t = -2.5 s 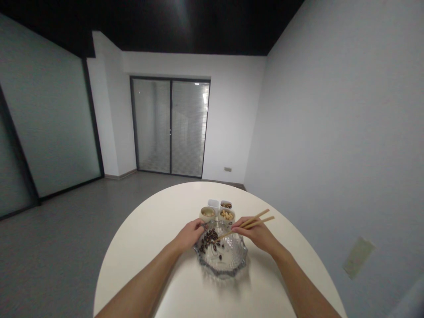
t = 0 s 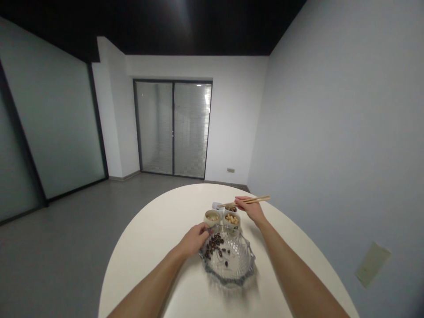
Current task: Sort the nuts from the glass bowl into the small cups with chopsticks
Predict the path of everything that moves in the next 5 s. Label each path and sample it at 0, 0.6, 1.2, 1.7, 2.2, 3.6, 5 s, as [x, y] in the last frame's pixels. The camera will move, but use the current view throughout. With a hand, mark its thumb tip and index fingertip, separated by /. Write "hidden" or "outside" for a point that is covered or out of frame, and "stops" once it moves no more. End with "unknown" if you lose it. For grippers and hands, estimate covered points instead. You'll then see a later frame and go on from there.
pair of wooden chopsticks: [245, 202] [253, 214] [249, 232] [250, 234] [256, 220] [253, 231] [247, 237]
right hand: [236, 199]/[236, 198] [242, 213]/[241, 213] [236, 234]/[234, 234] [237, 236]/[233, 234] [243, 220]/[240, 218] [240, 231]/[236, 229] [233, 239]/[231, 236]

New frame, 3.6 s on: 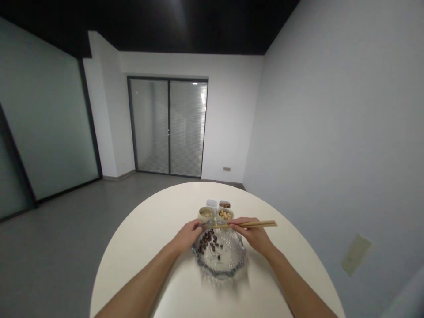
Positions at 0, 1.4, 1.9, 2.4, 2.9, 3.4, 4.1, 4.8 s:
pair of wooden chopsticks: [244, 225] [238, 231] [243, 228] [245, 206] [237, 205] [249, 218] [238, 222] [238, 225]
dark brown nut: hidden hidden [210, 232] [215, 203] hidden hidden hidden hidden
right hand: [231, 226]/[228, 224] [225, 234]/[223, 231] [228, 230]/[225, 228] [231, 204]/[229, 202] [227, 203]/[225, 203] [235, 217]/[234, 218] [227, 223]/[228, 224] [226, 227]/[225, 226]

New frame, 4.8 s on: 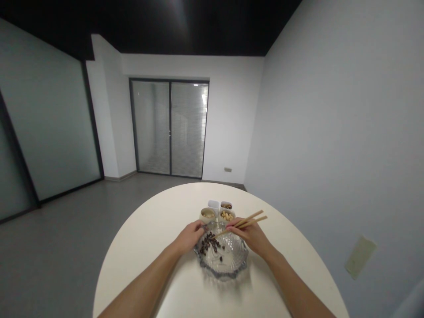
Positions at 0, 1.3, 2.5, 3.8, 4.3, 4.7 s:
pair of wooden chopsticks: [240, 226] [239, 227] [249, 212] [238, 223] stops
right hand: [227, 228]/[227, 227] [226, 230]/[225, 228] [232, 210]/[230, 209] [226, 224]/[226, 225] stops

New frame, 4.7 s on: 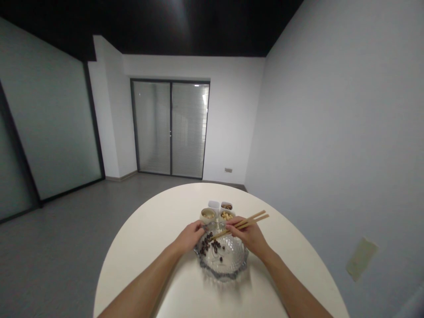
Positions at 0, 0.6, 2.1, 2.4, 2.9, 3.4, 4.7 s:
pair of wooden chopsticks: [240, 226] [244, 201] [242, 225] [241, 226] [241, 226] [247, 222] [245, 204]
dark brown nut: [212, 238] [216, 207] hidden hidden hidden hidden hidden
dark brown nut: hidden hidden hidden hidden hidden [215, 233] [218, 203]
right hand: [226, 226]/[226, 225] [232, 198]/[231, 197] [230, 227]/[231, 228] [230, 227]/[230, 227] [229, 227]/[230, 227] [234, 221]/[234, 221] [232, 202]/[231, 202]

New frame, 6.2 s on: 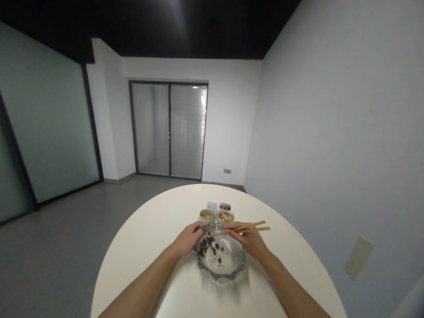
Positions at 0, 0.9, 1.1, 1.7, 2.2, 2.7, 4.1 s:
pair of wooden chopsticks: [240, 231] [242, 229] [250, 219] [237, 205] [242, 208] [242, 223] [241, 206]
dark brown nut: hidden hidden [215, 220] [214, 207] hidden hidden hidden
right hand: [227, 230]/[225, 229] [228, 229]/[226, 228] [234, 217]/[232, 216] [227, 203]/[226, 204] [231, 205]/[230, 205] [228, 224]/[229, 225] [229, 203]/[228, 203]

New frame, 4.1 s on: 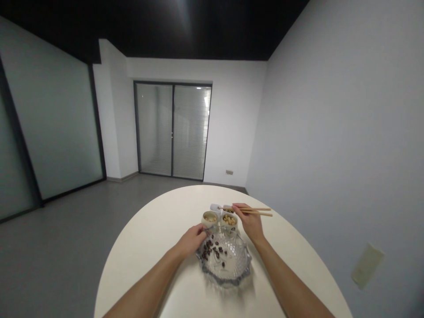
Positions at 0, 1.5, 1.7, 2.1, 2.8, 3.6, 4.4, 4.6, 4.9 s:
pair of wooden chopsticks: [246, 210] [239, 228] [240, 229] [239, 228] [240, 229] [241, 207] [249, 227] [249, 226] [246, 229]
right hand: [234, 207]/[232, 206] [228, 230]/[226, 228] [227, 229]/[226, 228] [228, 228]/[226, 226] [228, 230]/[226, 229] [230, 205]/[230, 205] [239, 227]/[238, 225] [238, 228]/[237, 227] [236, 230]/[233, 225]

